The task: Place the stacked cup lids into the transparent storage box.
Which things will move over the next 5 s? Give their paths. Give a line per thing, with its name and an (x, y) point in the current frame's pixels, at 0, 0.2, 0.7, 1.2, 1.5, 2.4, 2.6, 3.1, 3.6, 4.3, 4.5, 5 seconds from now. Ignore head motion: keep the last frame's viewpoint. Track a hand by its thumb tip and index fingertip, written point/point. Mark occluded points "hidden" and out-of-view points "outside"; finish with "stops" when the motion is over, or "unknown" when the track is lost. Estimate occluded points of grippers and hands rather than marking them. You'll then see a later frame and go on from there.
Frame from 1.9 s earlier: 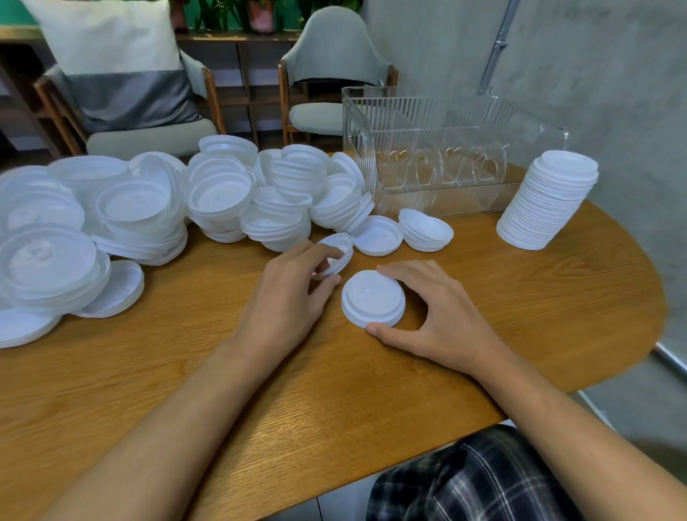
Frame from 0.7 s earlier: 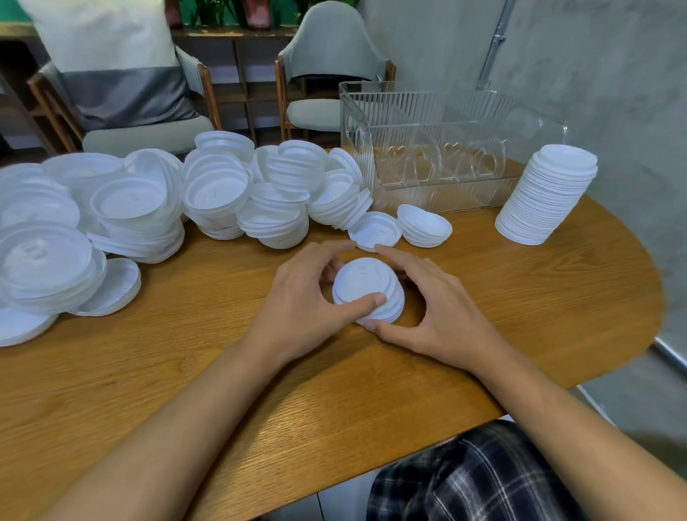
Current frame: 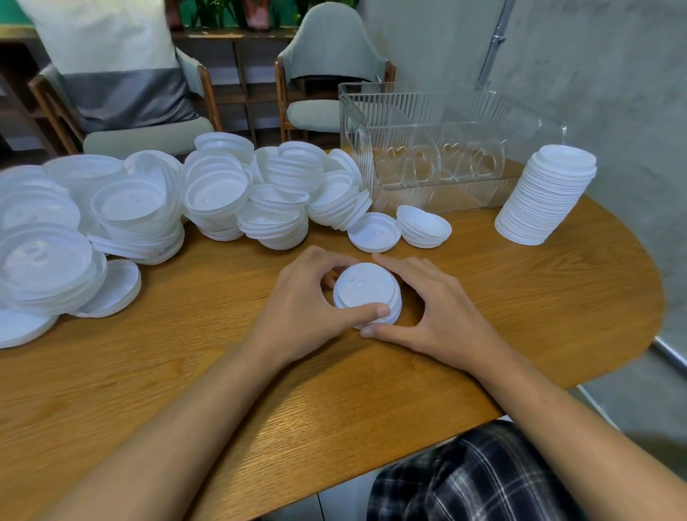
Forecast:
short stack of white cup lids: (370, 300) (371, 299) (372, 303) (383, 297) (431, 286) (436, 285) (435, 285) (428, 293) (427, 290) (426, 289) (436, 281) (451, 274)
white cup lid: (366, 289) (370, 290) (368, 294) (382, 290) hidden hidden hidden hidden hidden hidden hidden hidden
white cup lid: (375, 232) (375, 232) (375, 232) (375, 232) (375, 232) (380, 253) (374, 241) (419, 277) (427, 278) (428, 282) hidden hidden
left hand: (385, 311)/(364, 265) (393, 317)/(368, 271) (378, 304)/(366, 272) (369, 290)/(363, 261) (359, 287)/(361, 281) (370, 274)/(375, 249) (375, 252)/(367, 219) (419, 279)/(405, 258) (442, 299)/(418, 258) (445, 298)/(408, 270) (411, 261)/(402, 253) (404, 245)/(418, 232)
right hand: (366, 332)/(374, 256) (366, 335)/(375, 258) (366, 332)/(373, 263) (377, 326)/(379, 257) (427, 314)/(425, 255) (423, 306)/(431, 253) (419, 306)/(433, 247) (414, 315)/(427, 248) (414, 323)/(431, 239) (415, 316)/(432, 251) (419, 302)/(441, 245) (436, 291)/(459, 240)

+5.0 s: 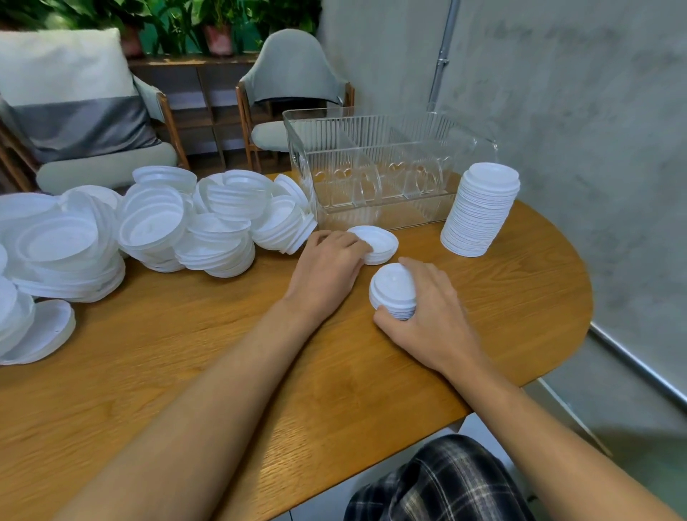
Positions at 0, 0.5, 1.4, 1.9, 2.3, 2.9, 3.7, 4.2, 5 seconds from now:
short stack of white cup lids: (393, 291) (381, 298) (372, 313) (363, 313) stops
white cup lid: (374, 241) (317, 267) (352, 309) (361, 302) (361, 305) hidden hidden hidden hidden
white cup lid: (375, 255) (318, 283) (303, 267) (303, 267) (303, 267) (313, 271) (326, 261) (357, 299) (359, 301)
left hand: (351, 264)/(362, 251) (317, 292)/(306, 284) (369, 302)/(353, 288) (358, 328)/(357, 258) (370, 330)/(359, 263) (320, 303)/(316, 292) (299, 256)/(304, 249) (350, 304)/(347, 270) (364, 324)/(354, 261)
right hand: (379, 308)/(398, 258) (366, 320)/(382, 263) (359, 337)/(360, 280) (355, 342)/(365, 259) (352, 346)/(365, 269) (354, 338)/(368, 267) (355, 333)/(371, 253) (356, 333)/(362, 269) (354, 343)/(369, 259)

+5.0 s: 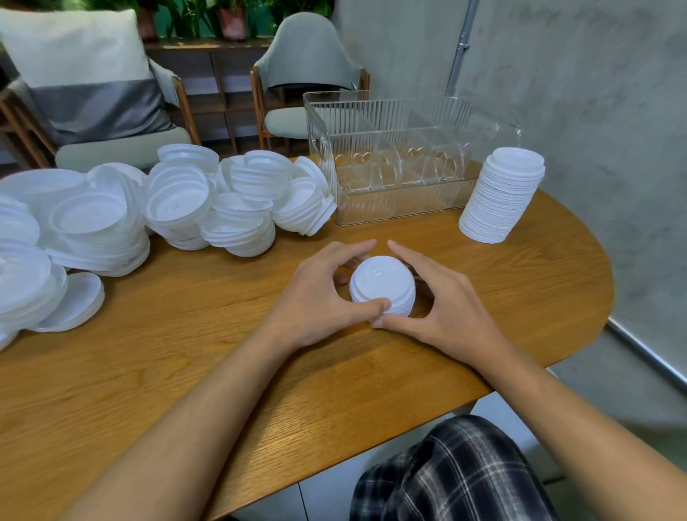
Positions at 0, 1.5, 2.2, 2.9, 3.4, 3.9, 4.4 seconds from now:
short stack of white cup lids: (383, 290) (324, 277) (318, 285) (316, 285) (315, 285) (319, 283) (310, 288)
white cup lid: hidden (238, 203) (229, 269) (250, 268) (239, 273) (281, 252) (301, 276)
white cup lid: hidden hidden (229, 284) (252, 280) (250, 288) stops
left hand: (385, 303)/(376, 242) (237, 247)/(231, 231) (238, 304)/(246, 279) (253, 306)/(248, 295) (265, 302)/(229, 302) (272, 254)/(268, 215) (306, 298)/(302, 246)
right hand: (376, 322)/(391, 241) (313, 306)/(323, 242) (305, 316)/(317, 249) (305, 315)/(315, 249) (304, 317)/(314, 250) (304, 307)/(320, 224) (302, 312)/(306, 248)

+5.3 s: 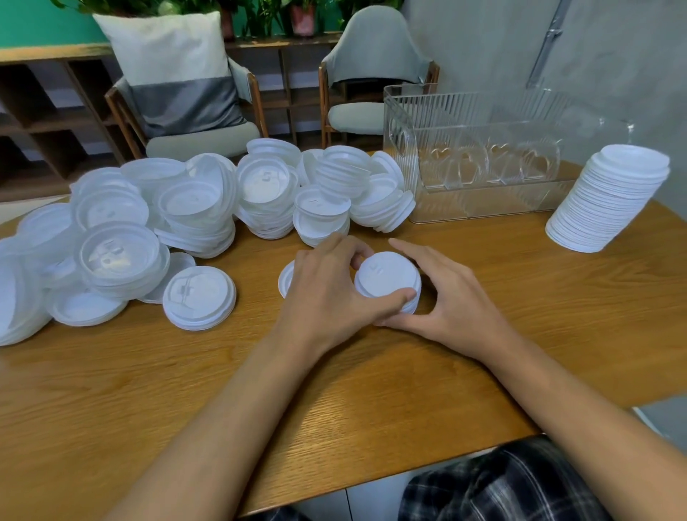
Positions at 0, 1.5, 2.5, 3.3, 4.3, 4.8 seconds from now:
white cup lid: (292, 280) (328, 257) (379, 275) (387, 273) hidden hidden
white cup lid: (322, 202) (322, 202) (322, 202) (322, 202) (324, 212) (322, 218)
left hand: (411, 292)/(374, 263) (346, 256)/(343, 235) (379, 262)/(374, 259) (397, 296)/(378, 247) (308, 250)/(319, 222) (319, 245)/(322, 234)

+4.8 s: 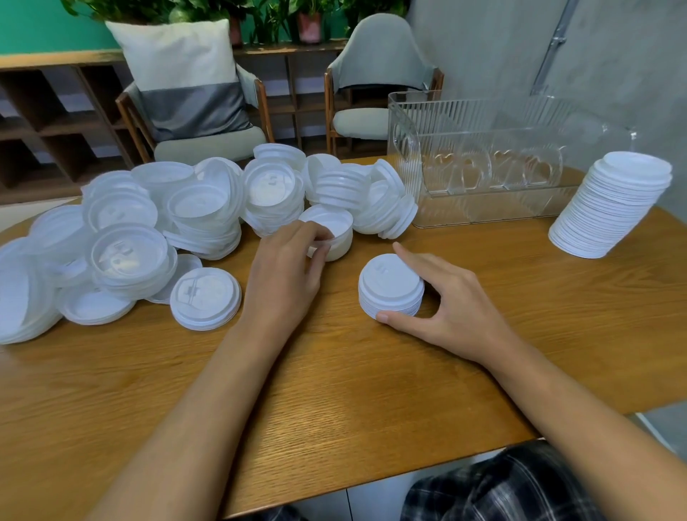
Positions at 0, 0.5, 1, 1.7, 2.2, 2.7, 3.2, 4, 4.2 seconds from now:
white cup lid: (326, 221) (352, 247) (381, 274) (386, 275) (388, 276) (389, 278) hidden hidden hidden
left hand: (324, 248)/(326, 237) (345, 255)/(343, 213) (383, 275)/(364, 255) (386, 303)/(384, 244) (402, 300)/(367, 264) (403, 300)/(381, 255) (355, 259)/(349, 234) (311, 258)/(322, 241) (317, 258)/(322, 240)

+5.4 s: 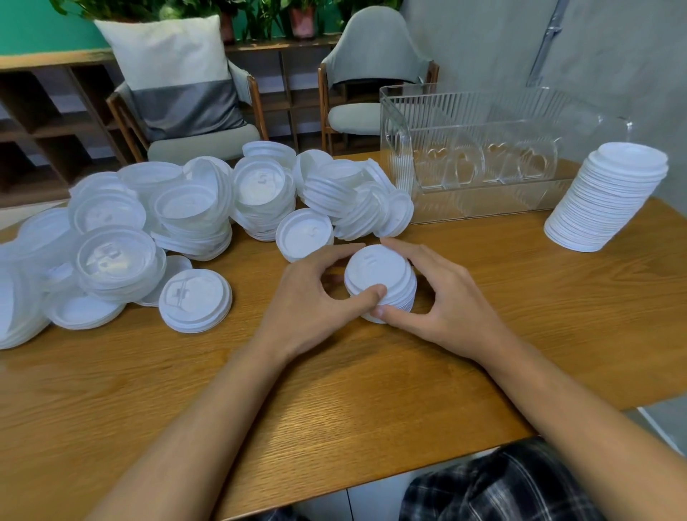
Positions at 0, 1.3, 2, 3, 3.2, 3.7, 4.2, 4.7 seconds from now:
white cup lid: (304, 233) (300, 233) (340, 233) (382, 270) (382, 272) hidden hidden hidden
white cup lid: hidden hidden hidden (305, 238) (305, 238) (305, 236) (305, 239) (329, 234)
left hand: (383, 288)/(372, 247) (311, 262)/(316, 237) (328, 244)/(324, 212) (394, 286)/(369, 244) (396, 288)/(372, 248) (333, 263)/(331, 244) (309, 267)/(320, 247) (324, 244)/(319, 218)

